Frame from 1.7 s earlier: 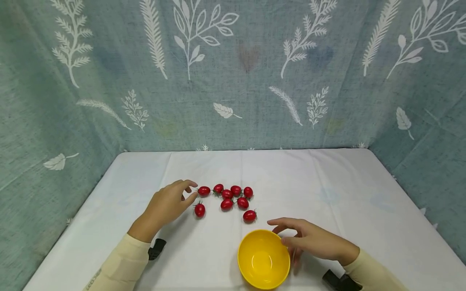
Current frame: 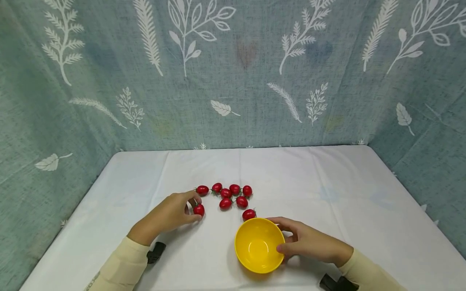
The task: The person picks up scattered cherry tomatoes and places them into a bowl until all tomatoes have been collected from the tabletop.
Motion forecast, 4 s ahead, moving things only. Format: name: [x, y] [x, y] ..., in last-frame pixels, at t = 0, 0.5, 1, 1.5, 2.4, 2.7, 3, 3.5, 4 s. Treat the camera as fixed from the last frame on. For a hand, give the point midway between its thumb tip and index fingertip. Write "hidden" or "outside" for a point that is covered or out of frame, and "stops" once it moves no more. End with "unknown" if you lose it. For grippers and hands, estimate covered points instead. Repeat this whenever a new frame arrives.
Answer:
red cherry tomato: [199, 210] [211, 206] [239, 225] [251, 236] [259, 240] stops
left hand: [193, 212] [205, 208] [231, 227] [243, 238] [251, 236] [239, 208] [214, 188] [198, 188] [196, 192]

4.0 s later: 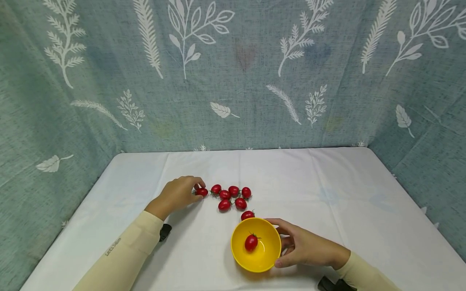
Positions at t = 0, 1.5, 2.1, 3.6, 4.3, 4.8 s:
red cherry tomato: [202, 192] [225, 204] [241, 220] [254, 238] stops
left hand: [195, 194] [218, 205] [233, 221] [245, 234] [220, 198] [208, 192]

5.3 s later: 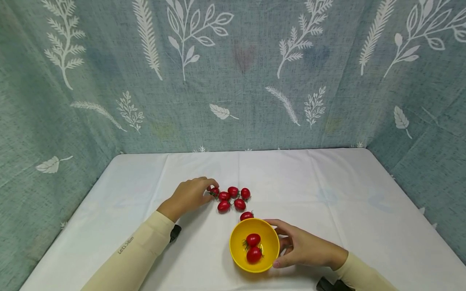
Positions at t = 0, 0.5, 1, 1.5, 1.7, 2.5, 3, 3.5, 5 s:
red cherry tomato: [214, 192] [213, 193] [212, 192] [220, 198] [224, 202] [242, 222] [248, 230] [249, 236] [249, 238]
left hand: [207, 194] [206, 195] [205, 194] [212, 201] [217, 204] [233, 224] [240, 232] [242, 238] [220, 206]

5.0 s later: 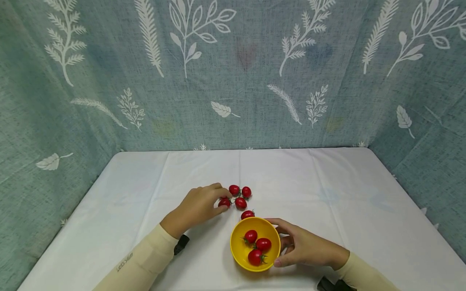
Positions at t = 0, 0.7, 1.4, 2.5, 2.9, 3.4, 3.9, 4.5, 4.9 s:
red cherry tomato: [225, 203] [225, 204] [225, 205] [239, 217] [245, 228] [249, 237] [249, 239] stops
left hand: [221, 204] [218, 207] [217, 207] [231, 218] [237, 229] [241, 239] stops

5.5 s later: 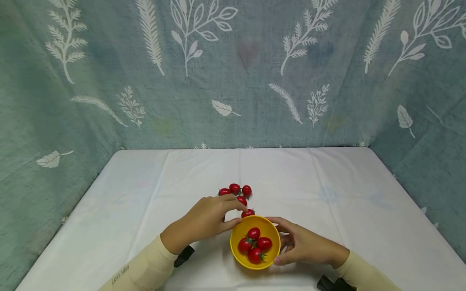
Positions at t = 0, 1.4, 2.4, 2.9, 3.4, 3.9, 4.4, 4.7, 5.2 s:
red cherry tomato: [224, 192] [225, 194] [224, 196] [230, 201] [245, 215] [247, 225] stops
left hand: [234, 217] [217, 197] [216, 200] [222, 202] [235, 217] [239, 227] [239, 232] [239, 232] [239, 226]

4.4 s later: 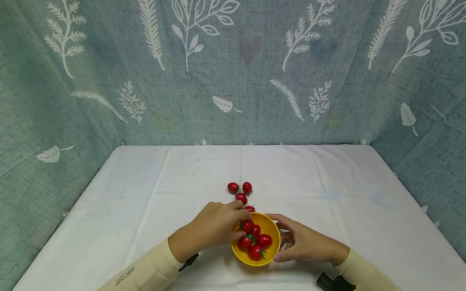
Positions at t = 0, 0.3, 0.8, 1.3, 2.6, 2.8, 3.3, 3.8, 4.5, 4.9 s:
red cherry tomato: [241, 198] [241, 198] [241, 198] [241, 198] [241, 199] [241, 200] [241, 200] [239, 199] [239, 201] [247, 211]
left hand: [239, 229] [240, 229] [239, 223] [235, 209] [233, 200] [233, 201] [233, 203] [231, 202] [230, 203] [237, 214]

